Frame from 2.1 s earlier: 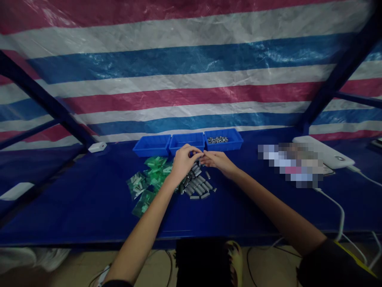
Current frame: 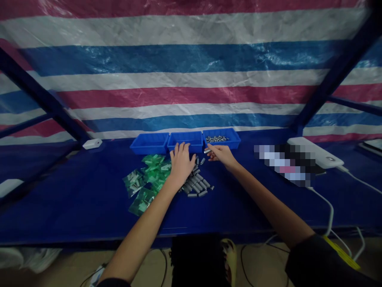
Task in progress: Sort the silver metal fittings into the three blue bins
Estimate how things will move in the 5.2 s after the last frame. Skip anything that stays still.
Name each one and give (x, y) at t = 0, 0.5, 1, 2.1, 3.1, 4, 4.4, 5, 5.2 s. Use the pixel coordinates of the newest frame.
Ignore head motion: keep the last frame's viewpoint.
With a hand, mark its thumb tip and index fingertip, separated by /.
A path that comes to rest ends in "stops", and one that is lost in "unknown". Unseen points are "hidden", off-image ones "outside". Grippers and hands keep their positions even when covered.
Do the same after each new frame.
small silver metal fitting: (207, 151) (191, 140) hidden hidden hidden hidden hidden hidden hidden
small silver metal fitting: (213, 188) (213, 188) (212, 187) (204, 149) hidden hidden hidden hidden hidden
small silver metal fitting: hidden hidden hidden hidden (202, 158) (201, 148) hidden hidden hidden
left hand: (193, 154)/(190, 144) (194, 154)/(191, 143) (199, 151)/(201, 146) (203, 147)/(200, 156) (202, 163)/(204, 160) (201, 151)/(202, 147) (204, 165)/(205, 161) (201, 161)/(201, 159) (201, 159)/(202, 156)
right hand: (207, 144)/(205, 150) (199, 142)/(195, 135) (215, 193)/(208, 188) (204, 156)/(200, 151) (204, 160)/(200, 158) (202, 147)/(201, 153) (206, 141)/(203, 139) (202, 159)/(200, 158) (200, 156)/(199, 155)

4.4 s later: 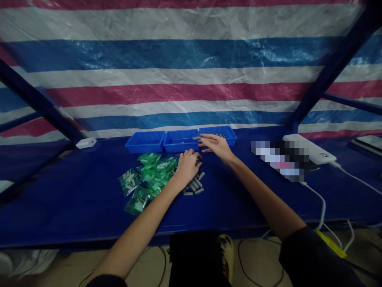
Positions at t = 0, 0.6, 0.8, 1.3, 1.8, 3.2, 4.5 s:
small silver metal fitting: hidden (195, 158) (195, 155) (197, 145) (193, 136) hidden hidden
left hand: (200, 163)/(201, 159) (197, 159)/(198, 157) (197, 157)/(199, 154) (196, 144)/(196, 143) (180, 146)/(169, 135) (195, 144)/(192, 150) (205, 162)/(207, 160)
right hand: (202, 139)/(199, 137) (198, 157)/(196, 156) (197, 154)/(196, 153) (196, 146)/(192, 147) (199, 138)/(195, 134) (196, 151)/(194, 147) (203, 140)/(199, 141)

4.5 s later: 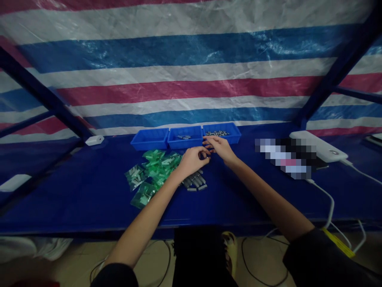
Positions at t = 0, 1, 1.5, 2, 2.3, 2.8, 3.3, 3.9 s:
small silver metal fitting: (206, 155) (205, 145) (187, 136) hidden hidden hidden hidden hidden
small silver metal fitting: hidden hidden hidden (197, 157) (199, 143) (202, 141) hidden hidden
left hand: (208, 159)/(210, 156) (204, 162)/(196, 160) (200, 160)/(197, 157) (200, 156)/(198, 158) (199, 142)/(199, 143) (202, 142)/(199, 142) (206, 167)/(203, 163) (208, 166)/(204, 166)
right hand: (206, 137)/(202, 138) (203, 141)/(204, 143) (203, 138)/(201, 131) (205, 143)/(201, 141) (200, 142)/(192, 148) (202, 139)/(200, 142) (202, 139)/(201, 135) (205, 140)/(202, 138)

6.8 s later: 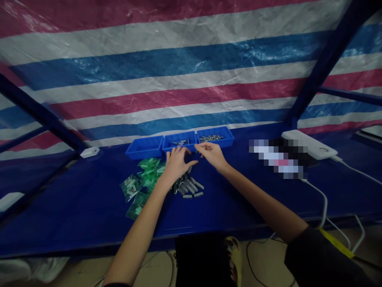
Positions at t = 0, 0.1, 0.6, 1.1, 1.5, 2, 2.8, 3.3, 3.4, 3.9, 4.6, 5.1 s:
small silver metal fitting: hidden hidden hidden (195, 156) (190, 145) (197, 150) hidden hidden hidden hidden hidden hidden
left hand: (198, 161)/(192, 154) (198, 168)/(189, 166) (194, 172)/(188, 172) (196, 157)/(193, 158) (191, 146)/(189, 147) (189, 171)/(186, 167) (194, 153)/(192, 156) (188, 147)/(189, 150) (189, 149)/(188, 151) (186, 166)/(187, 163) (193, 149)/(190, 150) (189, 145)/(188, 148)
right hand: (195, 146)/(195, 149) (195, 146)/(195, 149) (198, 149)/(198, 152) (198, 142)/(194, 144) (192, 147)/(190, 146) (196, 149)/(196, 149) (193, 150)/(186, 157) (190, 150)/(188, 149) (191, 149)/(190, 149) (195, 146)/(196, 151) (196, 146)/(189, 151) (185, 152)/(186, 151)

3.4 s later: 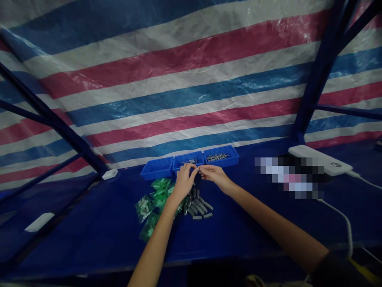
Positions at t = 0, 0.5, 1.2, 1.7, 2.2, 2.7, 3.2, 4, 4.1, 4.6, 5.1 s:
small silver metal fitting: hidden hidden hidden hidden hidden hidden (199, 184) (200, 169) (199, 169) (204, 168) (204, 171)
left hand: (197, 169)/(197, 170) (196, 185)/(197, 182) (201, 169)/(199, 170) (198, 165)/(197, 167) (202, 173)/(200, 172) (207, 192)/(207, 189) (198, 188)/(198, 186) (199, 169)/(199, 164) (198, 168)/(197, 163) (205, 185)/(201, 182) (210, 195)/(211, 189)
right hand: (199, 169)/(199, 168) (203, 165)/(204, 170) (204, 166)/(198, 170) (194, 172)/(195, 170) (203, 165)/(202, 163) (199, 168)/(199, 155) (201, 190)/(198, 184) (196, 176)/(196, 176) (196, 175)/(197, 174) (203, 166)/(204, 167) (207, 169)/(204, 168)

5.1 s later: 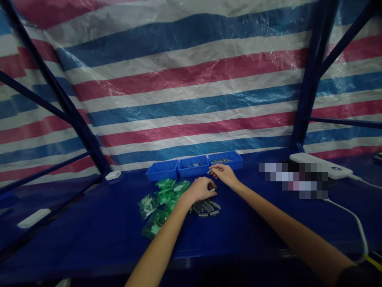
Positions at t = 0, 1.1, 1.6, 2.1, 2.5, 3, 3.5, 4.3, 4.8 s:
small silver metal fitting: hidden (210, 190) (209, 169) (208, 166) (210, 167) (208, 173) hidden hidden hidden
left hand: (216, 195)/(217, 190) (208, 194)/(212, 190) (207, 171)/(208, 167) (203, 175)/(197, 173) (192, 188)/(194, 184) (192, 189)/(185, 181) (192, 189)/(191, 184) (189, 185)/(190, 183) (198, 187)/(195, 184)
right hand: (213, 170)/(209, 169) (212, 170)/(208, 167) (208, 166)/(204, 170) (210, 163)/(206, 166) (211, 164)/(209, 169) (207, 170)/(209, 174) (208, 164)/(206, 157) (202, 189)/(196, 189) (203, 189)/(198, 191)

